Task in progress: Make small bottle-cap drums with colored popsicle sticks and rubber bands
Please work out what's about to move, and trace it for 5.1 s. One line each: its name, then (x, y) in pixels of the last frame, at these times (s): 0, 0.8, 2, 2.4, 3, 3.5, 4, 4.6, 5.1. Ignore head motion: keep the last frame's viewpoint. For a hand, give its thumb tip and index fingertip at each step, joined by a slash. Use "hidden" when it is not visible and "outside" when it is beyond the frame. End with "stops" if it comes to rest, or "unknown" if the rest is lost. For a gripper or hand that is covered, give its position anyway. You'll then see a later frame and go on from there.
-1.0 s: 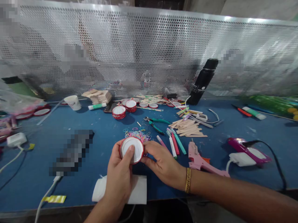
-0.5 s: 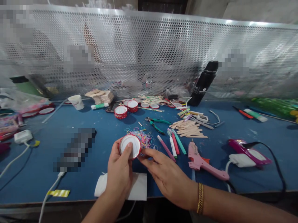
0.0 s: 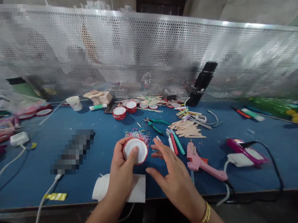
red and white bottle-cap drum: (135, 151) (141, 156) (143, 159) (144, 160) (140, 157) (134, 154) (135, 153) (135, 151) (135, 144)
left hand: (137, 145)/(131, 140) (142, 150)/(139, 144) (145, 151)/(143, 147) (146, 154)/(145, 149) (143, 151)/(138, 143) (134, 147)/(130, 141) (136, 147)/(131, 138) (136, 147)/(133, 146) (142, 146)/(142, 142)
right hand: (149, 167)/(153, 140) (149, 168)/(145, 148) (148, 147)/(152, 151) (148, 147)/(153, 151) (146, 168)/(144, 145) (142, 171)/(146, 139) (151, 134)/(150, 137) (139, 130)/(141, 129) (145, 141)/(147, 143)

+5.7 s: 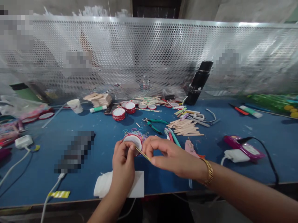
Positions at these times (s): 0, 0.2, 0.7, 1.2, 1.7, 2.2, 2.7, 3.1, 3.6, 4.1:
red and white bottle-cap drum: (133, 143) (134, 143) (140, 144) (144, 151) (147, 155) (146, 156) (136, 148) stops
yellow rubber band: (142, 153) (147, 160) (161, 151) (151, 152) (148, 153) (146, 156) (141, 163) (141, 164) (142, 160) (141, 160)
left hand: (135, 143)/(138, 151) (136, 143)/(139, 154) (141, 148)/(137, 137) (141, 146)/(140, 139) (143, 148)/(144, 141) (143, 149)/(143, 142) (134, 143)/(131, 136) stops
right hand: (151, 161)/(153, 162) (156, 175)/(161, 180) (150, 170)/(154, 131) (141, 175)/(148, 141) (142, 175)/(147, 143) (141, 170)/(146, 143) (147, 171)/(137, 168) (149, 171)/(137, 167) (149, 174)/(137, 160) (149, 175)/(137, 160)

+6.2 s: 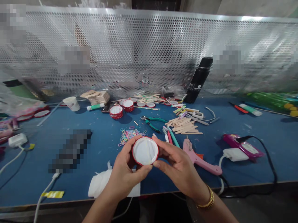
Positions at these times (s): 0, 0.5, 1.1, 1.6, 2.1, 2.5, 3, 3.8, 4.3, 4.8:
red and white bottle-cap drum: (145, 152) (134, 148) (139, 151) (135, 150) (132, 149) (125, 144) (122, 144) (121, 143) (124, 143) (126, 143)
yellow rubber band: (150, 153) (138, 149) (142, 152) (138, 151) hidden hidden hidden hidden hidden hidden
left hand: (151, 164)/(142, 138) (136, 143)/(134, 142) (139, 146)/(139, 145) (134, 145)/(133, 139) (129, 144)/(126, 137) (124, 142)/(116, 132) (122, 141)/(115, 133) (124, 143)/(119, 134) unknown
right hand: (152, 163)/(151, 138) (148, 158)/(149, 131) (147, 147)/(142, 136) (143, 159)/(138, 137) (141, 157)/(139, 133) (146, 135)/(143, 138) (138, 136)/(136, 137) (138, 139)/(136, 139) (136, 131)/(137, 132) (138, 131)/(140, 131)

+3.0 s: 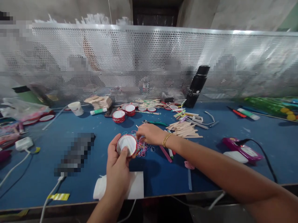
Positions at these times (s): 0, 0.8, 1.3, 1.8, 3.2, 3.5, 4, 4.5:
red and white bottle-cap drum: (127, 146) (126, 146) (128, 146) (130, 146) (137, 146) (141, 149) (145, 153) (145, 153)
pink rubber band: hidden hidden (140, 135) (142, 135) (152, 152) (146, 152) (143, 153) (142, 154)
right hand: (141, 140)/(139, 141) (141, 142)/(138, 142) (140, 134)/(140, 135) (142, 134)/(143, 134) (145, 167)/(143, 138) (140, 173)/(142, 133) (139, 173)/(140, 140) (139, 172)/(144, 141)

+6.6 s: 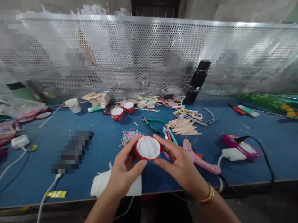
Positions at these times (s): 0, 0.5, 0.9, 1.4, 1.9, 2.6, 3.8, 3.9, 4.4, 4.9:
red and white bottle-cap drum: (149, 149) (147, 149) (148, 149) (145, 148) (133, 141) (127, 141) (129, 141) stops
left hand: (146, 159)/(140, 137) (149, 161)/(140, 137) (149, 162)/(140, 137) (141, 148)/(141, 149) (131, 141)/(128, 141) (128, 140)/(124, 140) (131, 141)/(126, 137) stops
right hand: (152, 160)/(153, 136) (150, 162)/(152, 135) (149, 162)/(153, 136) (145, 160)/(152, 139) (160, 143)/(156, 140) (155, 140)/(154, 142) (145, 131)/(144, 132) (145, 130)/(144, 131) (145, 132)/(144, 133) (143, 131)/(142, 130)

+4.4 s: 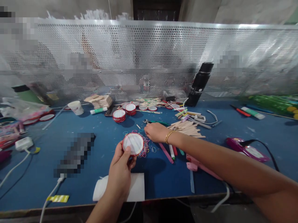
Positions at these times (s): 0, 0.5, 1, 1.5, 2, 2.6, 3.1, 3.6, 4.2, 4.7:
left hand: (134, 144)/(131, 141) (134, 144)/(131, 140) (136, 144)/(133, 141) (134, 144)/(127, 136) (128, 143)/(123, 137) stops
right hand: (148, 134)/(147, 135) (146, 134)/(145, 133) (143, 135)/(147, 133) (145, 135)/(147, 135) (153, 136)/(146, 138) (142, 140)/(142, 140) (145, 136)/(144, 137) (146, 139)/(143, 137) (148, 143)/(143, 143) (146, 142)/(144, 143)

